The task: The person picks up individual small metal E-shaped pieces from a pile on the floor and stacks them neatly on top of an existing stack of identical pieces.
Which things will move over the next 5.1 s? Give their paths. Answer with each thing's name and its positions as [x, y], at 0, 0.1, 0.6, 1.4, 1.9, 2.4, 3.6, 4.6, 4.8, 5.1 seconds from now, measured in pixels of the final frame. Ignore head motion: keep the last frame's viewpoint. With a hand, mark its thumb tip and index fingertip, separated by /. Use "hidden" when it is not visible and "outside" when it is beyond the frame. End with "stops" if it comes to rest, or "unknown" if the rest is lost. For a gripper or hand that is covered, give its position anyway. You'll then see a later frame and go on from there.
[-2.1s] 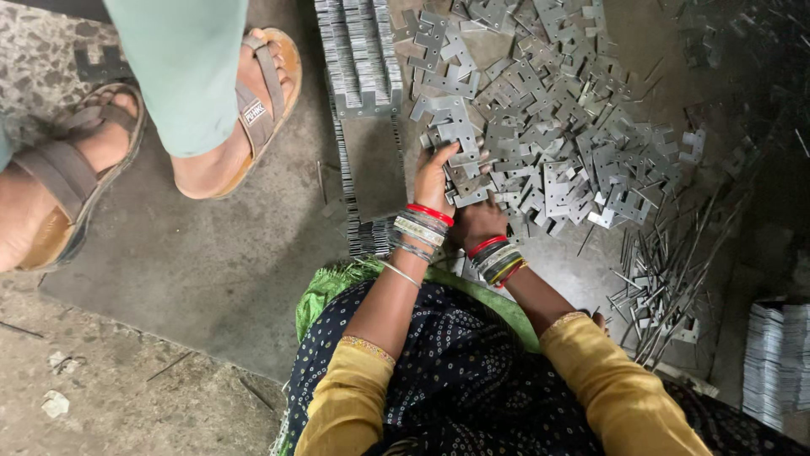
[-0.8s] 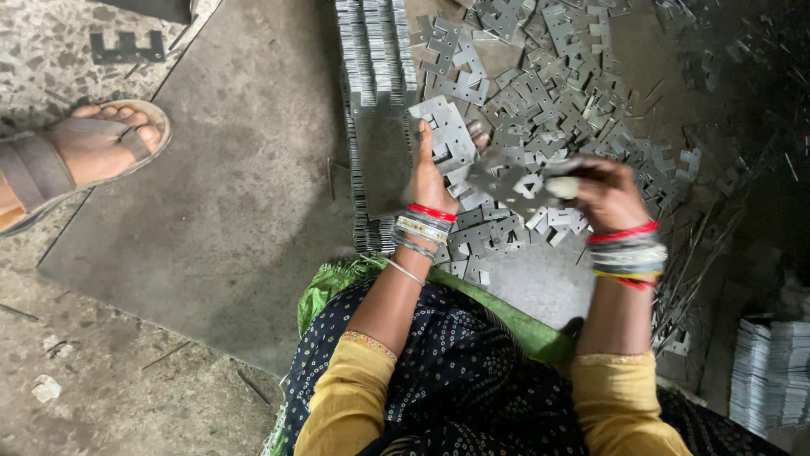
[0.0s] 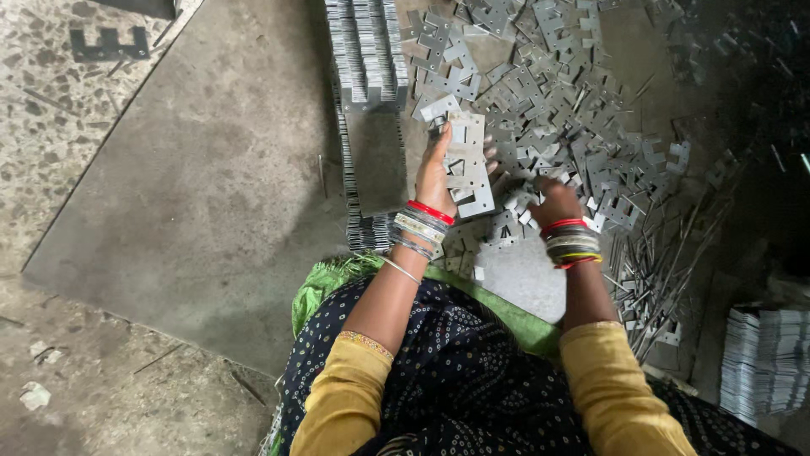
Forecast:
bunch of E-shaped metal pieces: [466, 162] [467, 163] [463, 166] [465, 171] [458, 172] [450, 159] [445, 158] [449, 157] [452, 157] [458, 155]
E-shaped metal piece: [519, 195] [515, 193] [527, 177] [467, 171] [460, 172] hidden hidden hidden hidden hidden
E-shaped metal piece: hidden hidden hidden hidden [509, 151] [517, 142] [448, 160] hidden hidden hidden
E-shaped metal piece: hidden hidden hidden hidden hidden hidden [485, 163] [494, 152] [493, 147] [467, 158]
left hand: [443, 127]/[474, 125] [440, 127]/[473, 123] [436, 127]/[472, 128] [426, 131]/[466, 133] [428, 132]/[462, 136] [433, 133]/[453, 136] [411, 133]/[436, 125] [412, 131]/[448, 129] [410, 131]/[444, 125] [423, 131]/[452, 128]
right hand: [528, 198]/[533, 179] [524, 207]/[530, 187] [533, 183]/[540, 175] [490, 163]/[508, 138] [518, 154]/[522, 140] [535, 148]/[541, 129] [487, 183]/[492, 172] [507, 171]/[502, 153] [512, 158]/[508, 137] [498, 169]/[496, 148]

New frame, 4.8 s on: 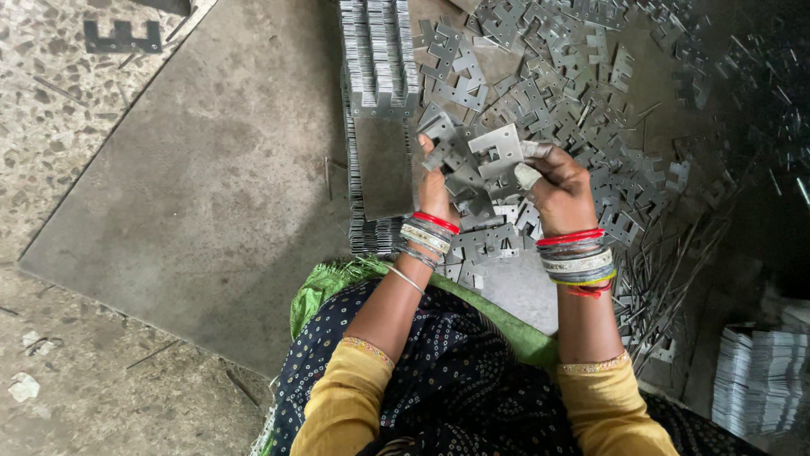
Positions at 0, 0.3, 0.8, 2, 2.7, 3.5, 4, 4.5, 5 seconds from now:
bunch of E-shaped metal pieces: [458, 167] [465, 166] [462, 169] [488, 164] [408, 114] [397, 115] hidden hidden hidden
E-shaped metal piece: [500, 160] [474, 170] [465, 173] hidden hidden hidden hidden hidden hidden
left hand: [418, 140]/[451, 136] [431, 141]/[460, 139] [441, 142]/[464, 147] [451, 141]/[454, 142] [399, 68]/[351, 26] [336, 88]/[335, 61] [395, 127]/[374, 96] [474, 241]/[468, 234] [505, 264]/[495, 256]
right hand: [519, 171]/[516, 151] [504, 182]/[503, 161] [491, 194]/[497, 160] [511, 176]/[518, 148] [420, 130]/[438, 103] [405, 143]/[450, 96] [440, 141]/[455, 100] [619, 270]/[607, 228] [540, 283]/[530, 254]

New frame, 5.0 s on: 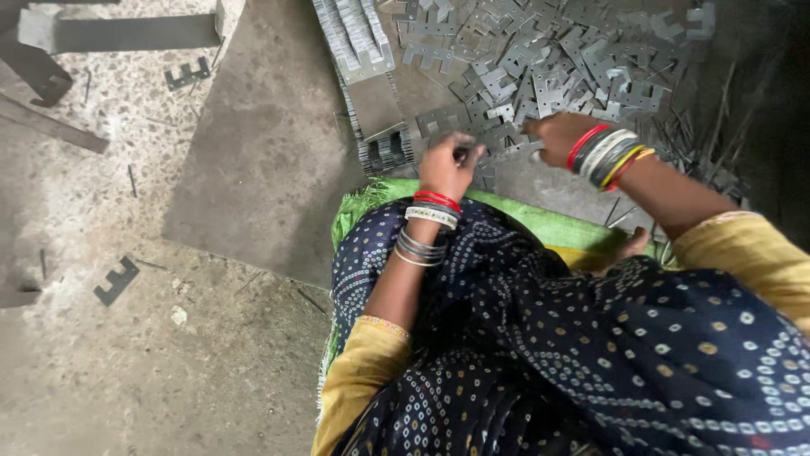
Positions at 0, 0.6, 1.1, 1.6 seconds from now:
left hand: [479, 148]/[469, 144] [444, 169]/[444, 166] [442, 165]/[441, 152] [449, 163]/[451, 155]
right hand: [541, 158]/[526, 131] [516, 178]/[502, 155] [502, 164]/[497, 134] [521, 186]/[521, 147]

